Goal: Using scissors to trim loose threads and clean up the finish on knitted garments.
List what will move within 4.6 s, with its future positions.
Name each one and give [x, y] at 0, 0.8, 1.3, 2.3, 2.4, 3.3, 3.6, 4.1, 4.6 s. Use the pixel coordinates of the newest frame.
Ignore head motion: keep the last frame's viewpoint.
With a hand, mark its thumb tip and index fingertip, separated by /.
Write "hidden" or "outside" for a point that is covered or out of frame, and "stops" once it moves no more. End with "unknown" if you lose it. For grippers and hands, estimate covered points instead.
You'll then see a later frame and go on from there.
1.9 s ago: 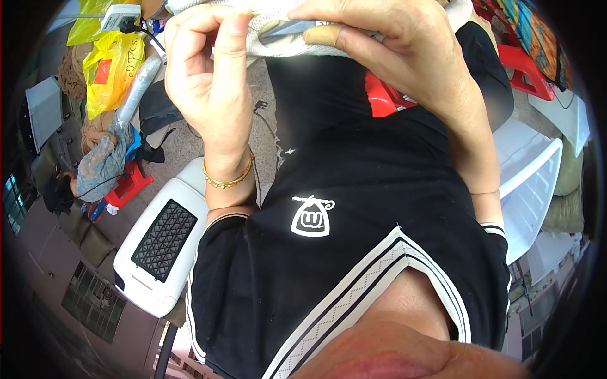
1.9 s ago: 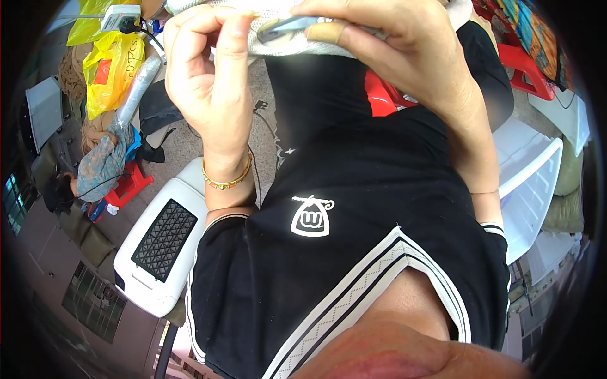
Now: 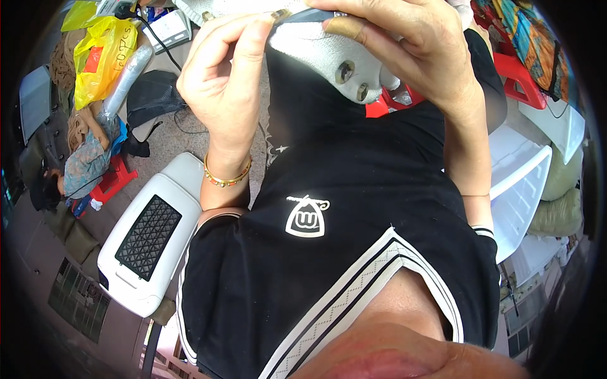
black thread snips: [318, 16] [319, 19] [333, 15] [358, 10] [356, 5] outside outside outside [389, 20]
off-white buttoned knit cardigan: [318, 47] [322, 52] [336, 42] [317, 36] [317, 34] [320, 37] [324, 34] [330, 27] [337, 43]
left hand: [265, 25]/[264, 16] [268, 26]/[266, 16] outside [264, 5]/outside outside outside outside outside outside
right hand: [340, 28]/outside [345, 32]/outside [401, 30]/outside [359, 27]/outside [361, 11]/outside [341, 8]/outside [340, 8]/outside outside [384, 31]/outside

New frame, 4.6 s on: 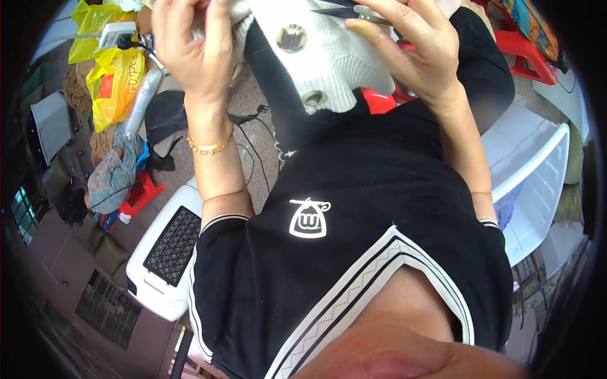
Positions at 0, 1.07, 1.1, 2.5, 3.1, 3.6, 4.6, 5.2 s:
black thread snips: [353, 12] [329, 48] [330, 48] [334, 39] [307, 41] [325, 37] [348, 27] [335, 24]
off-white buttoned knit cardigan: [308, 47] [306, 68] [306, 68] [308, 63] [299, 64] [306, 63] [312, 53] [306, 51]
left hand: outside [284, 58]/[276, 53] [284, 58]/[276, 54] [266, 43]/[261, 33] [275, 45]/[270, 35] [275, 41]/[270, 35] outside [261, 45]/[241, 30]
right hand: [353, 25]/outside [332, 60]/[334, 22] [331, 60]/[333, 22] [339, 55]/[335, 14] [330, 51]/[327, 24] [337, 52]/[334, 19] [343, 41]/[342, 6] [332, 39]/[331, 1]

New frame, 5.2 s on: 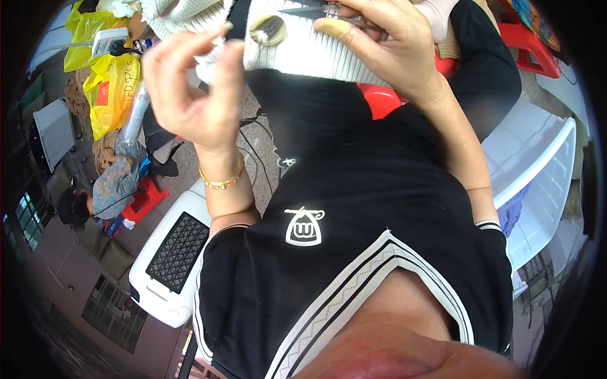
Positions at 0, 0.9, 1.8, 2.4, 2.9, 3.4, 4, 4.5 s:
black thread snips: [324, 10] [324, 3] [320, 22] outside [330, 15] [329, 16] [316, 15] [322, 12]
left hand: [245, 39]/[220, 25] [264, 42]/[248, 36] [238, 24]/[219, 14] [232, 11]/[222, 7] [240, 8]/[232, 2] [245, 12]/[233, 7] [236, 13]/[228, 7] [238, 12]/[228, 5]
right hand: [323, 28]/outside [317, 19]/outside [313, 26]/outside [293, 13]/outside [330, 40]/outside [328, 39]/outside [324, 26]/[313, 2] [333, 35]/[311, 4]

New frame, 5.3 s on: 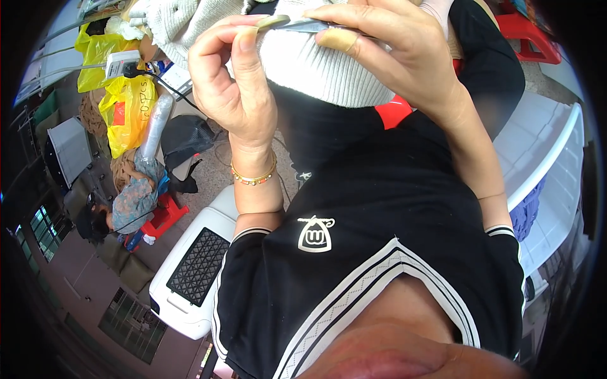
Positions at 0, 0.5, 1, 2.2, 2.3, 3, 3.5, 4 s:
black thread snips: [318, 26] [307, 32] [311, 73] [516, 36] [513, 44] [491, 43] [395, 3] outside
off-white buttoned knit cardigan: [303, 62] [307, 64] [295, 19] [321, 0] [326, 3] [314, 15] [278, 12] [268, 17]
left hand: [246, 34]/[236, 27] [268, 32]/[252, 29] [193, 2]/outside [174, 12]/outside [177, 14]/outside [125, 46]/[131, 31] [148, 38]/[153, 22] [154, 41]/[157, 25]
right hand: [328, 38]/[321, 10] [321, 41]/[316, 10] [309, 104]/[302, 39] [512, 45]/[502, 19] [516, 58]/[509, 29] [478, 36]/[468, 7] [395, 10]/outside outside

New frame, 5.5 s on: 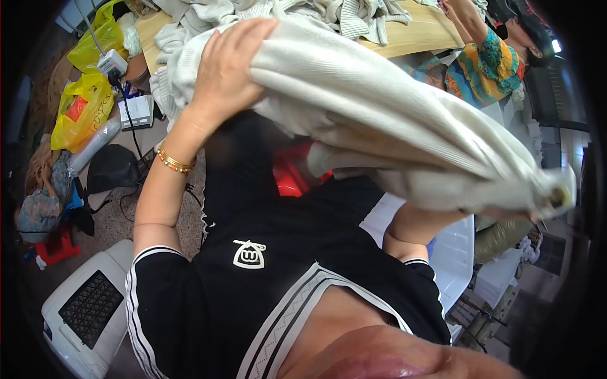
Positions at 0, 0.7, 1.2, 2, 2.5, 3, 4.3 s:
black thread snips: hidden hidden [427, 171] [416, 177] [418, 156] [385, 152] hidden
off-white buttoned knit cardigan: [370, 118] [371, 177] [394, 64] outside outside outside hidden
off-white buttoned knit cardigan: hidden outside outside outside [330, 11] outside [305, 73]
left hand: [268, 65]/[276, 20] [372, 197]/[403, 158] [531, 90]/[526, 101] outside [251, 24]/[256, 13] outside [353, 232]/[361, 233]
right hand: [502, 197]/[508, 133] [493, 208]/[489, 180] [422, 161]/[428, 151] [413, 168]/[415, 160] [410, 147]/[413, 136] [376, 146]/[382, 134] [372, 87]/[349, 68]

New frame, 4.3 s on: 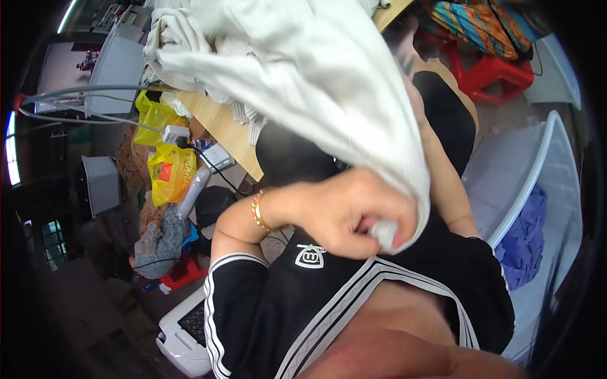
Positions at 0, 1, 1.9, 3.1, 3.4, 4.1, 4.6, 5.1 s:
black thread snips: hidden [464, 110] [407, 136] hidden hidden [381, 116] [254, 113] [223, 135]
off-white buttoned knit cardigan: [318, 85] [291, 94] [294, 139] [228, 152] [211, 177] [276, 161] [251, 171] [248, 166]
left hand: [378, 240]/[385, 241] [118, 186]/[116, 154] [220, 152]/[231, 104] [151, 115]/[139, 89] [180, 153]/[177, 131] [247, 165]/[228, 151] [242, 153]/[236, 140] [226, 153]/[220, 140]
right hand: [389, 63]/[360, 54] [424, 114]/[425, 87] [380, 149]/[361, 107] outside [411, 55]/[396, 22] [370, 133]/[351, 96] [256, 128]/[239, 110] [233, 139]/[213, 128]

